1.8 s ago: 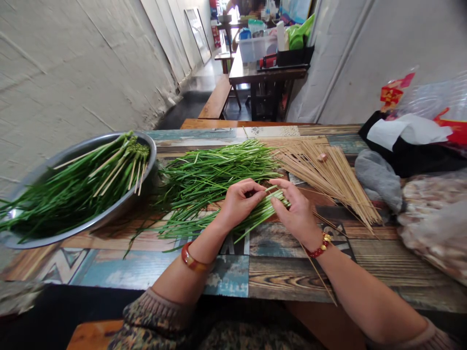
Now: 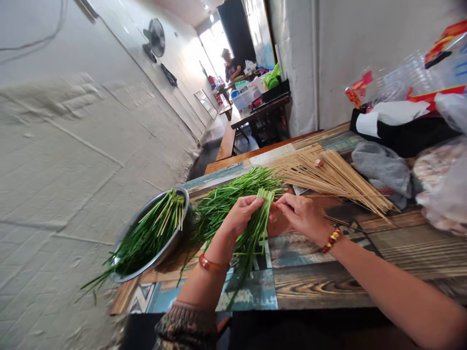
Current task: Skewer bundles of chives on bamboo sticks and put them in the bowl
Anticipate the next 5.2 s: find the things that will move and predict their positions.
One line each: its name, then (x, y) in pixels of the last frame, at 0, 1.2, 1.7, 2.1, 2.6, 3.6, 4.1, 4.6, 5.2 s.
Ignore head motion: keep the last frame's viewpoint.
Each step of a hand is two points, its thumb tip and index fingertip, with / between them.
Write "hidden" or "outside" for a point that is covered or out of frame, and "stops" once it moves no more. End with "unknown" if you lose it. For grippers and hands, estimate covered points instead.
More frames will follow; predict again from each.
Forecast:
bundle of green chives: (254, 231) (263, 216) (263, 219) (263, 221) (268, 217) (264, 218) (251, 233) (255, 248) (257, 243)
bamboo skewer: (310, 213) hidden hidden hidden hidden hidden (316, 266) (311, 275) (306, 269)
left hand: (266, 200)/(273, 207) (242, 211)/(244, 208) (232, 240)/(234, 241) (233, 227)/(238, 218) (248, 231)/(251, 219) (251, 204)/(255, 208) (251, 213)/(252, 219) (261, 207)/(265, 206) (263, 198)/(263, 199)
right hand: (280, 205)/(280, 211) (283, 199)/(289, 202) (283, 203)/(289, 205) (282, 201)/(290, 205) (282, 201)/(288, 204) (279, 202)/(285, 204) (273, 216)/(277, 217) (269, 225)/(278, 229) (271, 223)/(276, 227)

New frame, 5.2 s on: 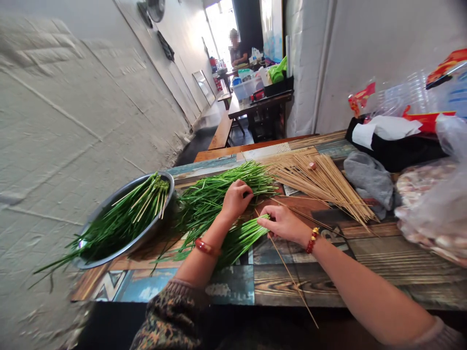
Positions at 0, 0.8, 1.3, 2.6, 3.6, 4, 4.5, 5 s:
bundle of green chives: (241, 239) (252, 224) (257, 223) (256, 226) (254, 228) (255, 225) (257, 234) (247, 231)
bamboo skewer: (287, 268) (296, 250) (295, 250) (295, 249) (293, 250) (291, 250) (298, 254) (298, 255)
left hand: (252, 194)/(253, 196) (259, 199)/(259, 199) (258, 201)/(261, 201) (258, 201)/(261, 204) (260, 205)/(261, 210) (260, 207)/(264, 205) (260, 213)/(265, 215) (228, 194)/(232, 192)
right hand: (257, 220)/(262, 225) (266, 206)/(262, 203) (266, 207)/(262, 202) (266, 208)/(262, 204) (266, 207)/(264, 202) (265, 208)/(264, 200) (267, 204)/(267, 210) (264, 208)/(266, 209)

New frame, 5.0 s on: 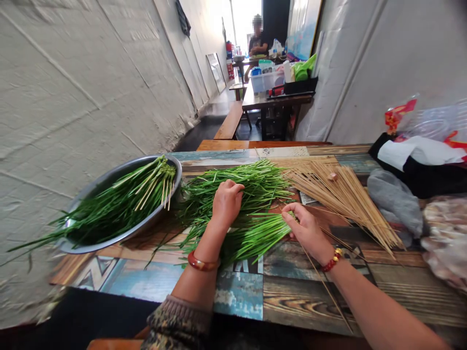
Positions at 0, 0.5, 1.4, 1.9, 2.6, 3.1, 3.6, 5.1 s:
bundle of green chives: (259, 236) (262, 235) (262, 236) (270, 235) stops
left hand: (240, 192)/(244, 189) (256, 197)/(260, 200) (244, 186)/(245, 188) (278, 207)/(279, 210) (278, 207)/(279, 212) (278, 208)/(279, 213) (279, 208)/(281, 213) (281, 214)/(286, 218)

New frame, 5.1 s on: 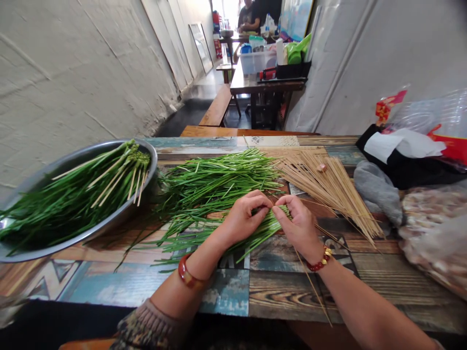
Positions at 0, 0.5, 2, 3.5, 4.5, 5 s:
bundle of green chives: (260, 232) (250, 229) (260, 227) (257, 229) stops
left hand: (270, 209)/(274, 213) (244, 189)/(247, 188) (270, 201)/(268, 199) (267, 202)/(268, 205) (265, 203)/(267, 205) (266, 204)/(269, 209)
right hand: (275, 208)/(277, 207) (272, 208)/(272, 205) (275, 207)/(271, 202) (274, 211)/(268, 204) (273, 211)/(273, 192) (273, 211)/(273, 201)

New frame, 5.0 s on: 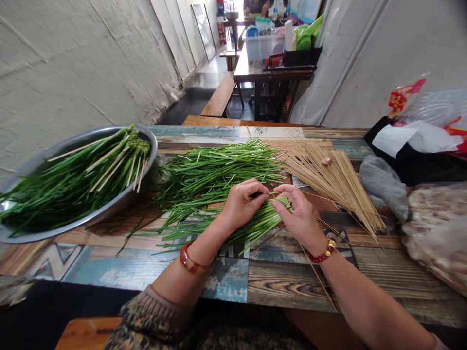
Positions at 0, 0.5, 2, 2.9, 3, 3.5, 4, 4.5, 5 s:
bamboo skewer: (308, 259) (307, 261) (310, 268) (307, 262) stops
left hand: (267, 195)/(270, 199) (269, 196)/(271, 202) (245, 179)/(247, 179) (265, 190)/(264, 190) (266, 191)/(265, 192) (266, 192)/(268, 195) (266, 193)/(271, 197) stops
right hand: (274, 202)/(274, 192) (274, 201)/(277, 195) (270, 206)/(269, 200) stops

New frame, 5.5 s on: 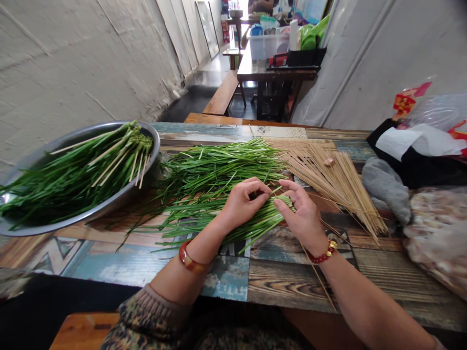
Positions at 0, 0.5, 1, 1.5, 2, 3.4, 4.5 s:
bamboo skewer: (309, 260) (308, 260) (309, 264) (312, 269) (309, 267) (308, 260) (310, 259)
left hand: (268, 195)/(272, 198) (268, 195)/(274, 199) (250, 178)/(254, 178) (243, 182)/(246, 182) (258, 190)/(258, 190) (270, 191)/(271, 193) (271, 193)/(273, 196)
right hand: (276, 201)/(279, 183) (276, 202)/(278, 192) (275, 201)/(276, 192) (275, 202)/(274, 198) stops

